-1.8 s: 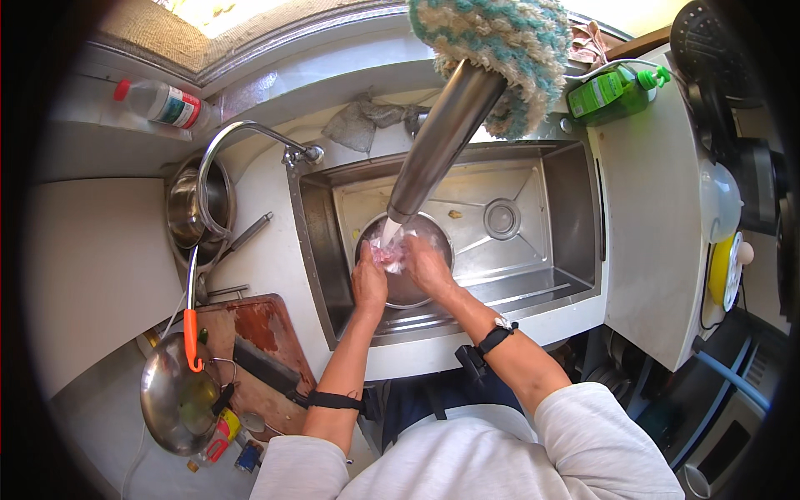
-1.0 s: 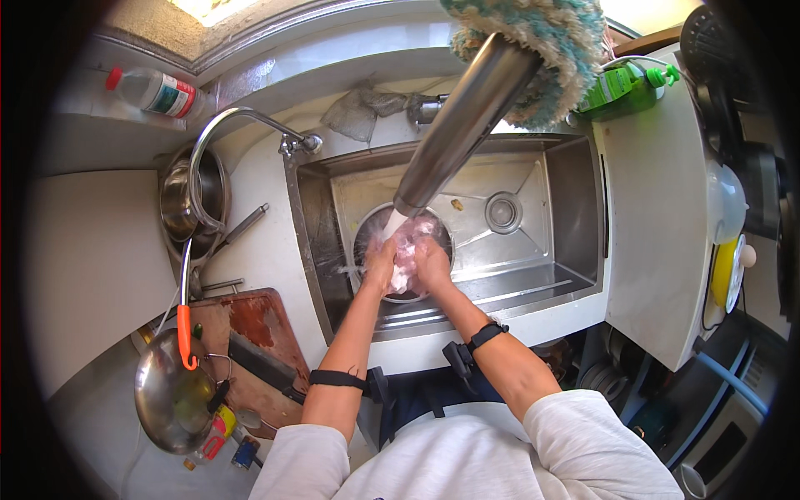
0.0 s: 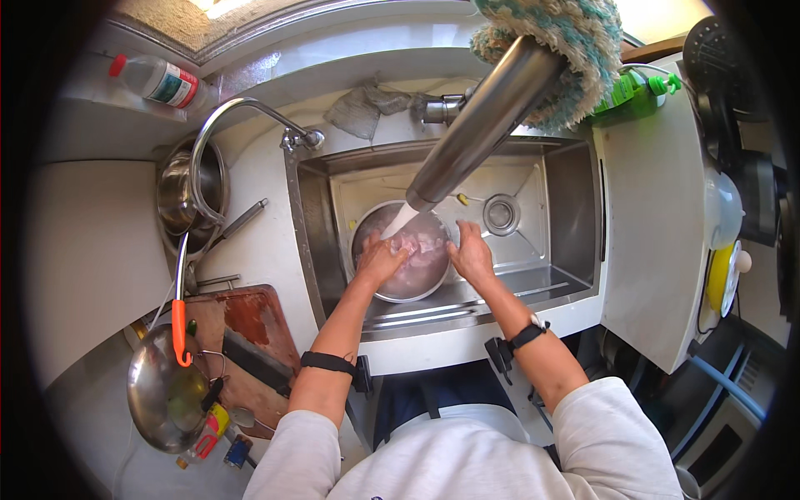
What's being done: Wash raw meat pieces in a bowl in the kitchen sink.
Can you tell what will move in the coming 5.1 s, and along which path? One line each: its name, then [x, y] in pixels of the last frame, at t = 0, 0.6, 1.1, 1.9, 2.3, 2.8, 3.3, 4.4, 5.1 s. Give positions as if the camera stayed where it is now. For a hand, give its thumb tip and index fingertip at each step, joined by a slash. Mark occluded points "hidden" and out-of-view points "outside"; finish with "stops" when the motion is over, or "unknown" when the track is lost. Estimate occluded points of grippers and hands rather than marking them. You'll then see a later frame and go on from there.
steel bowl: [401, 251] [397, 254] [428, 249] [451, 250] [462, 250] [467, 258] [470, 248] [388, 251] [388, 251]
raw meat pieces: [410, 247] [415, 253] [444, 247] [469, 240] [483, 235] [485, 238] [480, 230] [383, 243] [380, 245]
left hand: [405, 252]/[391, 224] [408, 234]/[382, 229] [443, 233]/[412, 219] [478, 226]/[448, 201] [492, 225]/[461, 205] [493, 221]/[475, 204] [491, 219]/[478, 203] [377, 264]/[367, 243] [377, 267]/[366, 246]
right hand: [455, 235]/[461, 220] [442, 260]/[443, 264] [475, 259]/[478, 259] [505, 261]/[515, 253] [508, 265]/[520, 257] [508, 273]/[522, 263] [514, 267]/[526, 258] [447, 237]/[438, 214] [443, 216]/[448, 209]

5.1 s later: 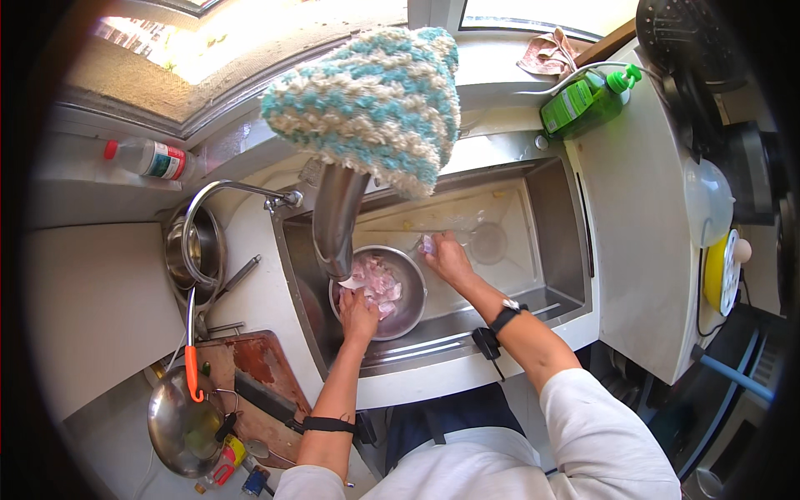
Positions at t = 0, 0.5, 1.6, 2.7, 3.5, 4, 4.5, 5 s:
yellow ginger slice: hidden hidden hidden hidden [481, 248] [454, 264] [455, 280] [459, 267]
left hand: [372, 306]/[361, 287] [378, 306]/[365, 285] [367, 304]/[355, 287] [358, 312]/[348, 290] [362, 310]/[356, 292] [407, 297]/[406, 289] [447, 282]/[445, 278] [453, 269]/[448, 271]
right hand: [429, 253]/[433, 245] [411, 232]/[406, 226] [460, 235]/[458, 233] [491, 263]/[494, 266] [487, 252]/[488, 257] [464, 267]/[464, 274] [463, 279]/[459, 286] [471, 270]/[466, 272]

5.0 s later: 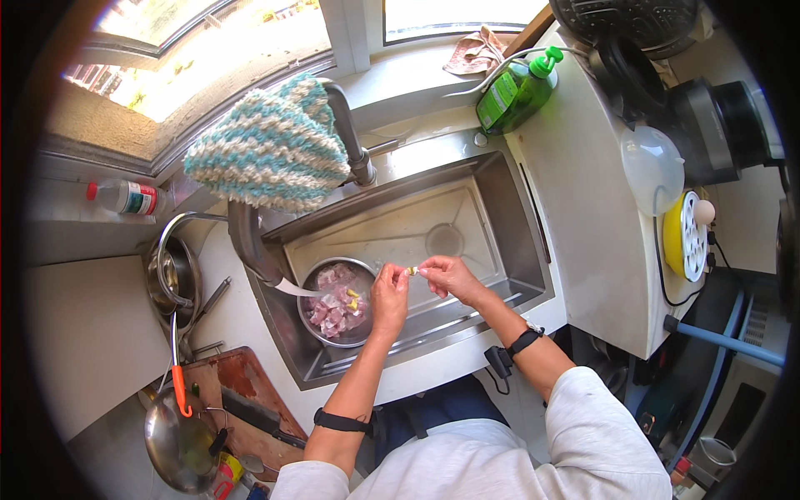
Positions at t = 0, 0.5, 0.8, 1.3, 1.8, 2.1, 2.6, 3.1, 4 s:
yellow ginger slice: [412, 270] [416, 272] [407, 274] [384, 273] [380, 290] [390, 281] [349, 306] [362, 304] hidden
left hand: [406, 272]/[402, 275] [412, 272]/[411, 276] [399, 273]/[399, 276] [377, 276]/[379, 280] [376, 287]/[378, 289] [381, 280]/[383, 280] [337, 310]/[337, 311] [353, 316]/[335, 296] [327, 306]/[328, 298]
right hand: [423, 271]/[420, 274] [424, 274]/[425, 277] [426, 270]/[429, 274] [454, 262]/[458, 257] [439, 270]/[439, 262] [397, 287]/[392, 286] [446, 255]/[449, 242] [417, 262]/[418, 255] [353, 295]/[354, 288]

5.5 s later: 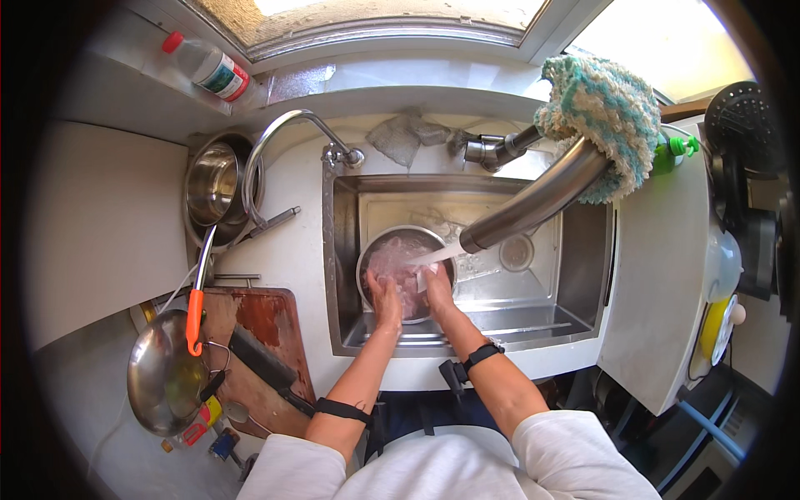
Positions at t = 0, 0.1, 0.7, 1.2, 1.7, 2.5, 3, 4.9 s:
left hand: [391, 280]/[370, 268] [391, 279]/[376, 275] [389, 261]/[383, 265] [395, 255]/[390, 251] [416, 242]/[406, 241] [398, 270]/[406, 276] [392, 276]/[390, 269] [397, 277]/[392, 272]
right hand: [424, 271]/[428, 261] [421, 268]/[418, 268] [420, 268]/[420, 265] [423, 250]/[419, 244] [443, 240]/[440, 241] [427, 259]/[426, 256] [417, 268]/[417, 258] [418, 272]/[423, 257]

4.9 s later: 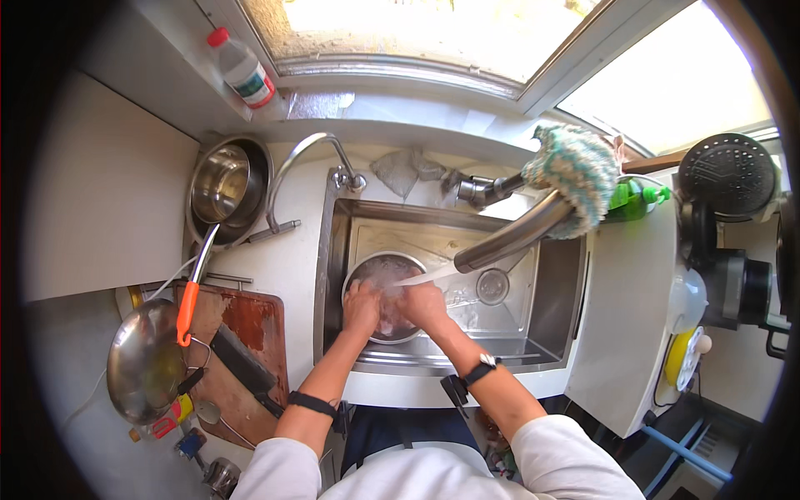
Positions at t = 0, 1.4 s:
left hand: [380, 297]/[376, 292] [352, 309]/[353, 300]
right hand: [401, 294]/[407, 281] [420, 313]/[419, 313]

